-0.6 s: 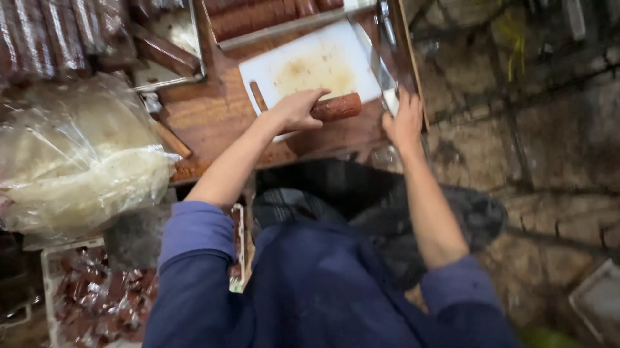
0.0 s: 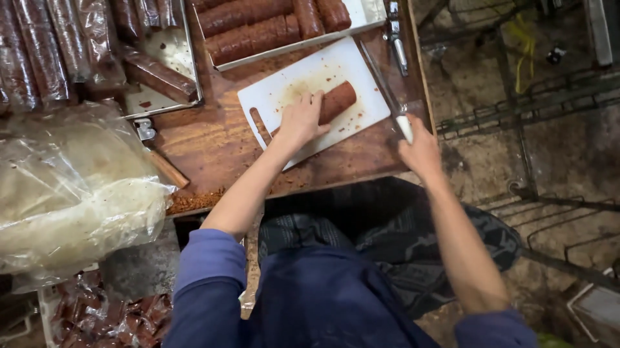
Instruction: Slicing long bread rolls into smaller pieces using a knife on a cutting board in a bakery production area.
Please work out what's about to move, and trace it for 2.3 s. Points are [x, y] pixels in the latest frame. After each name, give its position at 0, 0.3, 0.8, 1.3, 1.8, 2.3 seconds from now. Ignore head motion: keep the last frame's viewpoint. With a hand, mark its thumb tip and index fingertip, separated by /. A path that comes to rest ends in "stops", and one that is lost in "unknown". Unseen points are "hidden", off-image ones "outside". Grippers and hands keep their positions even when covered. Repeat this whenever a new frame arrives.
long knife with white handle: [387, 94] [389, 98] [387, 78] [449, 135] [362, 137] [348, 108]
left hand: [332, 129]/[321, 94] [332, 128]/[325, 98] [335, 127]/[324, 100] [340, 122]/[324, 95] [340, 113]/[339, 98] [336, 113]/[336, 97]
right hand: [404, 143]/[407, 116] [416, 156]/[410, 139] [386, 113]/[379, 105] [425, 179]/[427, 160] [377, 185]/[374, 154] [357, 147]/[352, 120]

